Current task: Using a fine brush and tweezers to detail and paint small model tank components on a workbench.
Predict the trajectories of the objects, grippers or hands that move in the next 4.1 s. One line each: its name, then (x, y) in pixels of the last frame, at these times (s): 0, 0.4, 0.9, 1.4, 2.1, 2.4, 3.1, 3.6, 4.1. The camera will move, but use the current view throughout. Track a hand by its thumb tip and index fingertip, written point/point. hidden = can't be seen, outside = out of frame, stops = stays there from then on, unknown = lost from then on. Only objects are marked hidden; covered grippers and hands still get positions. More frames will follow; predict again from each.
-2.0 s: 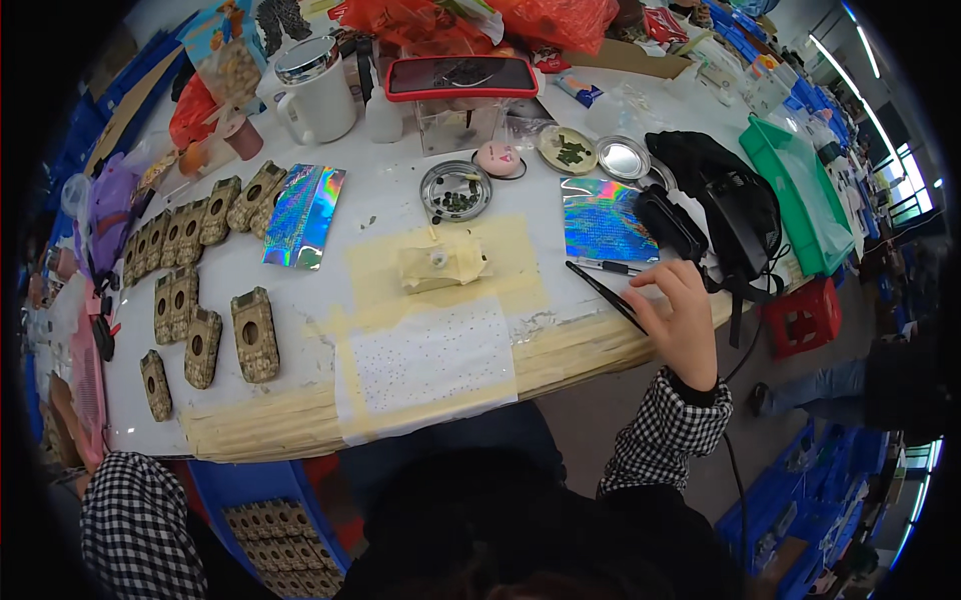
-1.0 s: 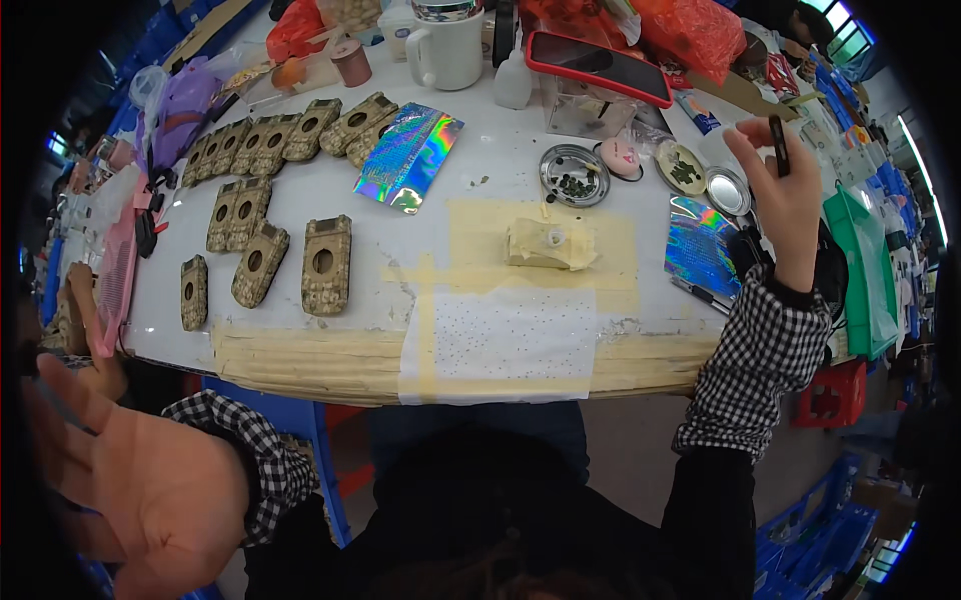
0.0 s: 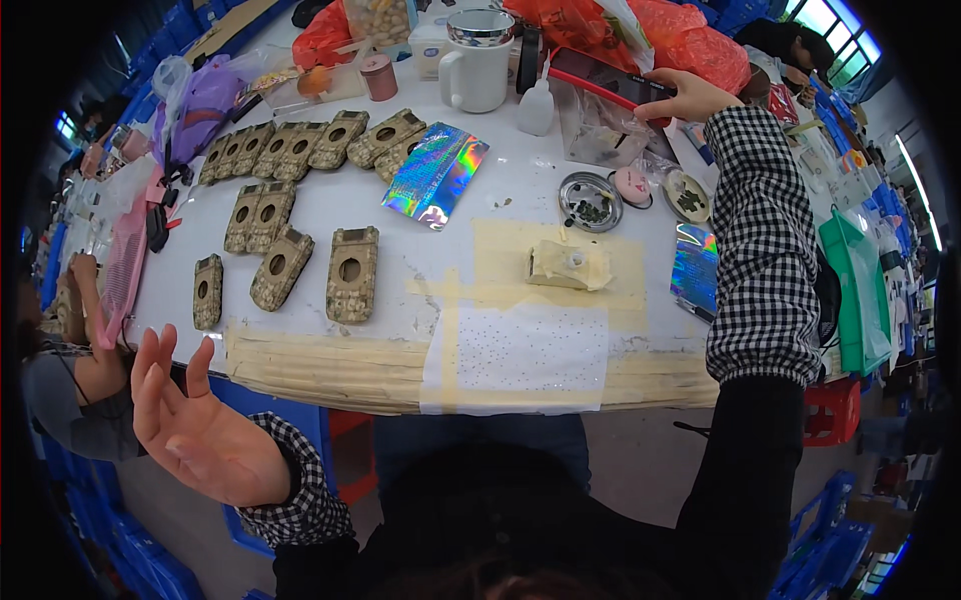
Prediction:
black tweezers: (661, 82) (672, 59) (687, 80) (682, 63) (652, 49) (680, 76) (670, 67) (631, 71) (615, 59)
left hand: (163, 443)/(144, 356) (165, 424)/(148, 352) (170, 414)/(156, 344) (172, 403)/(159, 336) (165, 402)/(154, 342) (172, 395)/(160, 333) (208, 353)/(201, 301) (276, 290)/(273, 259) (285, 281)/(283, 253)
right hand: (641, 118)/(649, 74) (647, 80)/(664, 76) (664, 110)/(688, 107) (664, 71)/(668, 80) (630, 62)/(635, 48) (663, 78)/(670, 84) (654, 68)/(655, 66) (615, 101)/(623, 61) (608, 94)/(604, 51)

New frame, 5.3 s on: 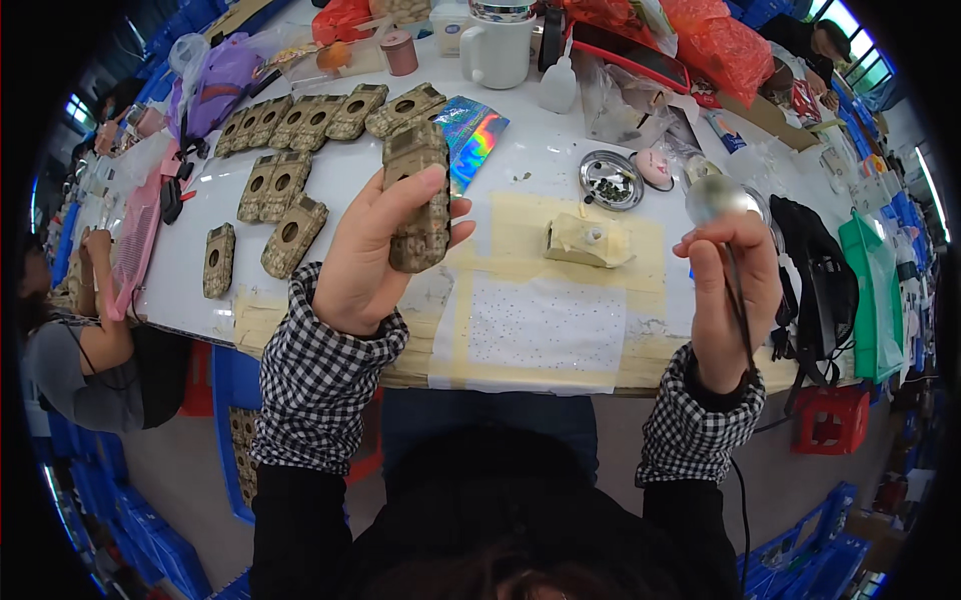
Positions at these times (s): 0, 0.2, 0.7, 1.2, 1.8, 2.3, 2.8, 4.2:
black tweezers: (739, 300) (689, 279) (651, 276) (637, 276) (648, 278) (615, 288) (619, 294) (610, 292)
camouflage model tank hull: (416, 195) (454, 201) (498, 221) (500, 226) (500, 222) (520, 231) stops
left hand: (429, 174)/(444, 166) (465, 172)/(478, 174) (452, 194)/(511, 196) (452, 195)/(520, 202) (453, 195)/(497, 186) (486, 219)/(498, 198) (496, 222)/(507, 196) (501, 235)/(510, 190)
right hand: (694, 242)/(700, 236) (651, 235)/(650, 228) (614, 244)/(624, 217) (606, 240)/(616, 227) (583, 267)/(612, 220) (557, 270)/(565, 226) (561, 272)/(570, 228) (554, 289)/(560, 239)

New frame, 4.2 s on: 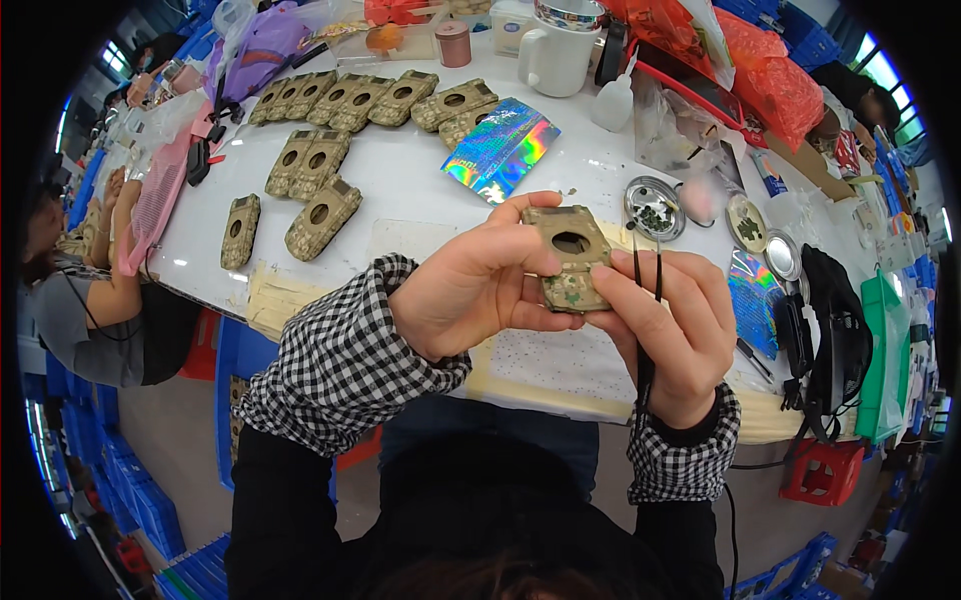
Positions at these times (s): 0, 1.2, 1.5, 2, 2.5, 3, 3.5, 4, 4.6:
black tweezers: (647, 330) (663, 332) (658, 333) (681, 361) (662, 357) (658, 355) (657, 355) (661, 356) (701, 322)
camouflage model tank hull: (572, 258) (573, 253) (566, 257) (560, 236) stops
left hand: (548, 255)/(558, 206) (547, 246)/(546, 203) (539, 252)/(540, 207) (548, 274)/(529, 143) (549, 280)/(539, 141) (551, 277)/(540, 142) (549, 281)/(538, 144) (551, 282)/(541, 147) (537, 262)/(519, 139)
right hand: (592, 317)/(608, 270) (607, 298)/(627, 260) (595, 314)/(625, 261) (606, 366)/(625, 309) (591, 353)/(617, 318) (588, 349)/(611, 315) (589, 349)/(610, 315) (589, 349)/(611, 319) (663, 309)/(666, 299)

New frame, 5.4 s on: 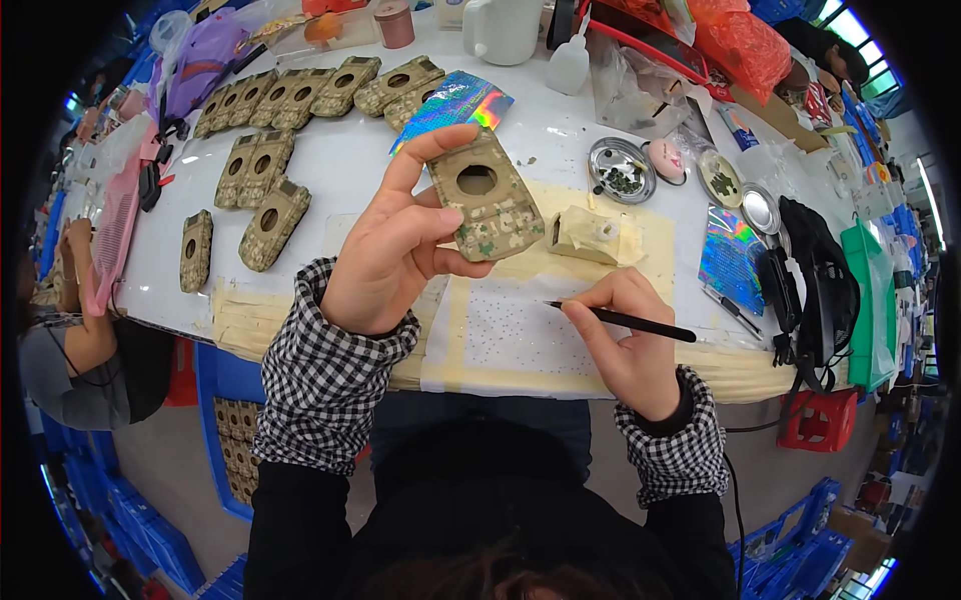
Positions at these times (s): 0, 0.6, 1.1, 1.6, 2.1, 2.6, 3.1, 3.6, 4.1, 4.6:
black tweezers: (623, 319) (620, 322) (642, 325) (645, 289) (671, 293) (675, 316) (641, 325) (646, 296) (649, 295) (637, 296)
camouflage model tank hull: (485, 195) (484, 197) (464, 189) (502, 219) (503, 217) (507, 238) (507, 242) (511, 247) (510, 247) (473, 206)
left hand: (454, 208)/(466, 132) (452, 205)/(465, 131) (462, 223)/(482, 198) (526, 298)/(524, 271) (522, 286)/(525, 271) (518, 274)/(524, 267) (514, 260)/(523, 260) (521, 273)/(523, 269) (520, 274)/(524, 272) (484, 222)/(501, 208)
right hand: (572, 311)/(584, 309) (572, 308)/(589, 308) (582, 315)/(597, 298) (608, 279)/(603, 282) (638, 279)/(626, 276) (629, 309)/(631, 283) (582, 317)/(592, 273) (596, 285)/(578, 260) (597, 282)/(578, 263) (583, 291)/(574, 292)

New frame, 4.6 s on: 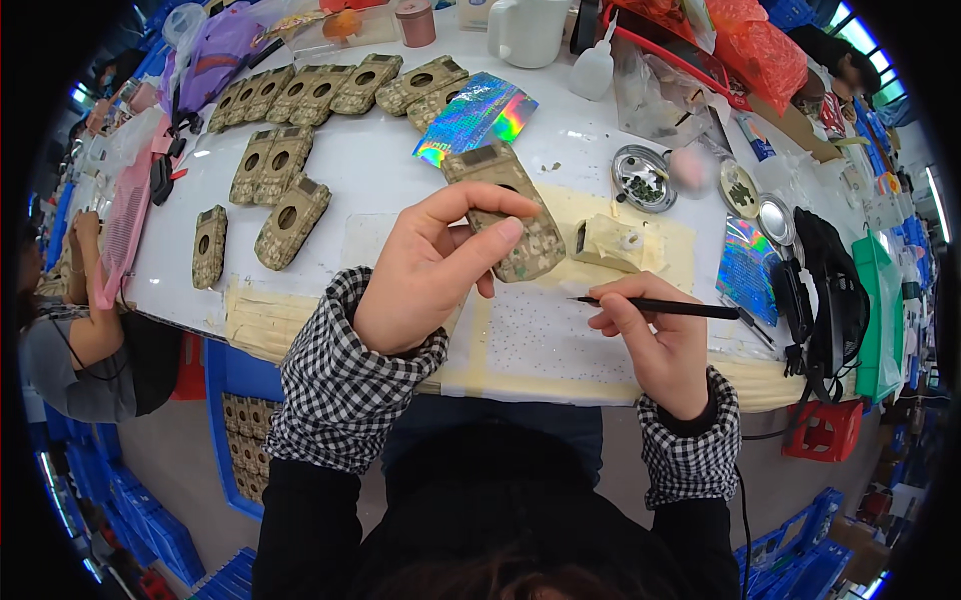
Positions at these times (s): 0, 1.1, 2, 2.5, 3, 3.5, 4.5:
black tweezers: (661, 306) (704, 327) (699, 285) (679, 298) (676, 298) (715, 286) (623, 318)
camouflage model tank hull: (503, 211) (526, 219) (553, 245) (563, 256) (564, 256) (542, 237) (514, 208)
left hand: (515, 228)/(531, 215) (499, 204)/(477, 148) (516, 214)/(537, 193) (527, 222)/(547, 200) (529, 226)/(546, 201) (502, 209)/(521, 181) (458, 182)/(506, 172)
right hand: (608, 300)/(598, 300) (666, 305)/(672, 291) (664, 240)/(680, 227) (623, 273)/(632, 258) (617, 271)/(624, 258) (682, 242)/(693, 239) (574, 327)/(579, 317)

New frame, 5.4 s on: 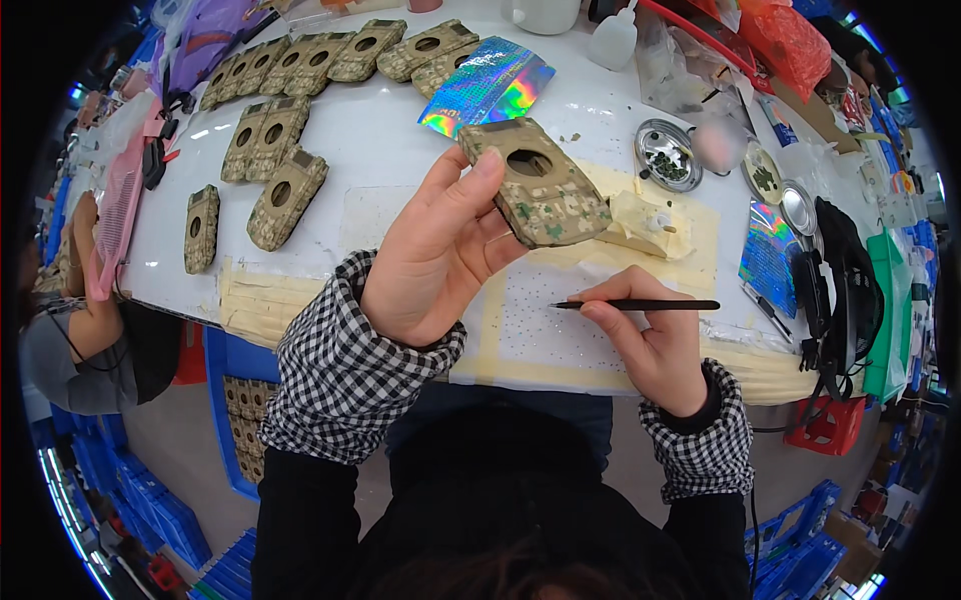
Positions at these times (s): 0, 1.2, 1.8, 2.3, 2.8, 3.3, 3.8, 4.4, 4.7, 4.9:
black tweezers: (638, 304) (750, 282) (719, 288) (718, 284) (709, 289) (689, 324) (685, 328) (724, 265) stops
camouflage model tank hull: (535, 181) (566, 253) (567, 260) (568, 265) (571, 268) (571, 271) (570, 267) (571, 258) stops
left hand: (467, 155)/(520, 142) (556, 266)/(578, 258) (564, 276)/(577, 265) (565, 260)/(576, 268) (559, 257)/(576, 266) (559, 255)/(574, 265) (559, 255)/(567, 266) (568, 256)/(587, 256) stops
right hand: (586, 309)/(591, 303) (696, 258)/(695, 254) (646, 267)/(652, 261) (649, 266)/(653, 260) (632, 284)/(646, 258) (609, 322)/(636, 274) (604, 326)/(631, 280) (688, 258)/(676, 239) (684, 249)/(671, 236) (682, 250)/(670, 237)

